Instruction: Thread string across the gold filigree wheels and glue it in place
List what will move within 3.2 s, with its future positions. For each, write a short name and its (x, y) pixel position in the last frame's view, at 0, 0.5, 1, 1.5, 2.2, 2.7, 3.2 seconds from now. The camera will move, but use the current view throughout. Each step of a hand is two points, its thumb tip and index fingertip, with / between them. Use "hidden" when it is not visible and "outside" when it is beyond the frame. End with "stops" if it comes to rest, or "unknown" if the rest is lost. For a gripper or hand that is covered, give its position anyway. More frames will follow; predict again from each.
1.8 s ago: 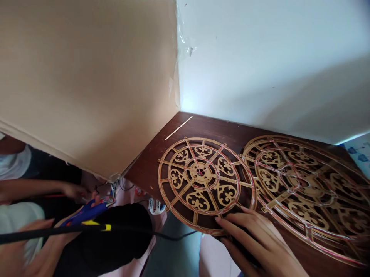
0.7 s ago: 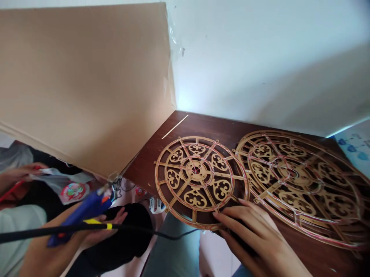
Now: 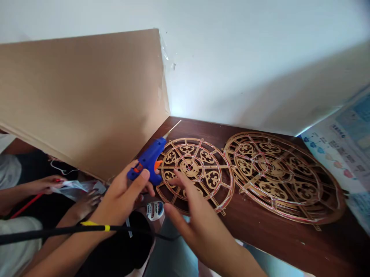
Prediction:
blue hot glue gun: (149, 160) (198, 193) (218, 207) (213, 215) (214, 191) hidden hidden
gold filigree wheel: (190, 168) (190, 168) (190, 168) (199, 158) (177, 132) (171, 132) (176, 137)
left hand: (151, 168)/(153, 174) (172, 186)/(179, 175) (172, 162)/(163, 162) (169, 137)/(166, 145) (178, 154)/(169, 153) (178, 162)/(167, 158) (178, 165)/(165, 146)
right hand: (169, 206)/(174, 173) (176, 196)/(180, 179) (196, 208)/(191, 188) (191, 220)/(184, 191) (196, 193)/(192, 182) unknown

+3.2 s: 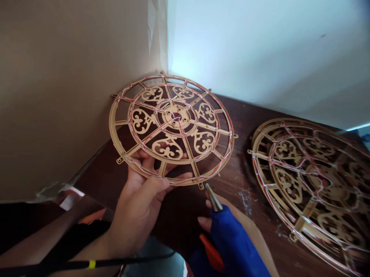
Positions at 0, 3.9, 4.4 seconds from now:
gold filigree wheel: (176, 120) (212, 65) (201, 88)
left hand: (172, 176)/(151, 133) (193, 160)/(192, 134) (193, 160)/(193, 130)

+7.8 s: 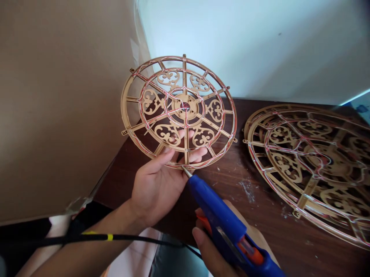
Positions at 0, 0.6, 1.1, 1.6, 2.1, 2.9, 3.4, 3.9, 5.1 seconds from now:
gold filigree wheel: (184, 108) (187, 103) (189, 101) (188, 102) (188, 103) stops
left hand: (175, 147)/(181, 124) (179, 148)/(189, 124) (181, 149)/(187, 123) (181, 148)/(191, 125) (182, 150)/(191, 124) (180, 149)/(187, 122) (181, 149)/(188, 121) (183, 152)/(189, 122) (183, 153)/(186, 123)

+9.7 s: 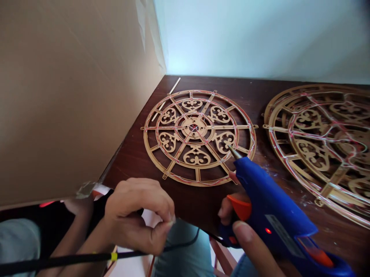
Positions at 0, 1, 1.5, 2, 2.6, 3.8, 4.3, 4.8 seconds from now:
blue hot glue gun: hidden hidden (269, 212) (260, 211) (231, 216) (237, 207) (235, 206) (238, 206)
left hand: (186, 223)/(173, 228) (189, 222)/(177, 222) (183, 226)/(171, 228) (190, 236)/(177, 243) (203, 250)/(192, 246) (181, 229)/(193, 229) (181, 227)/(192, 228) (183, 228)/(197, 230)

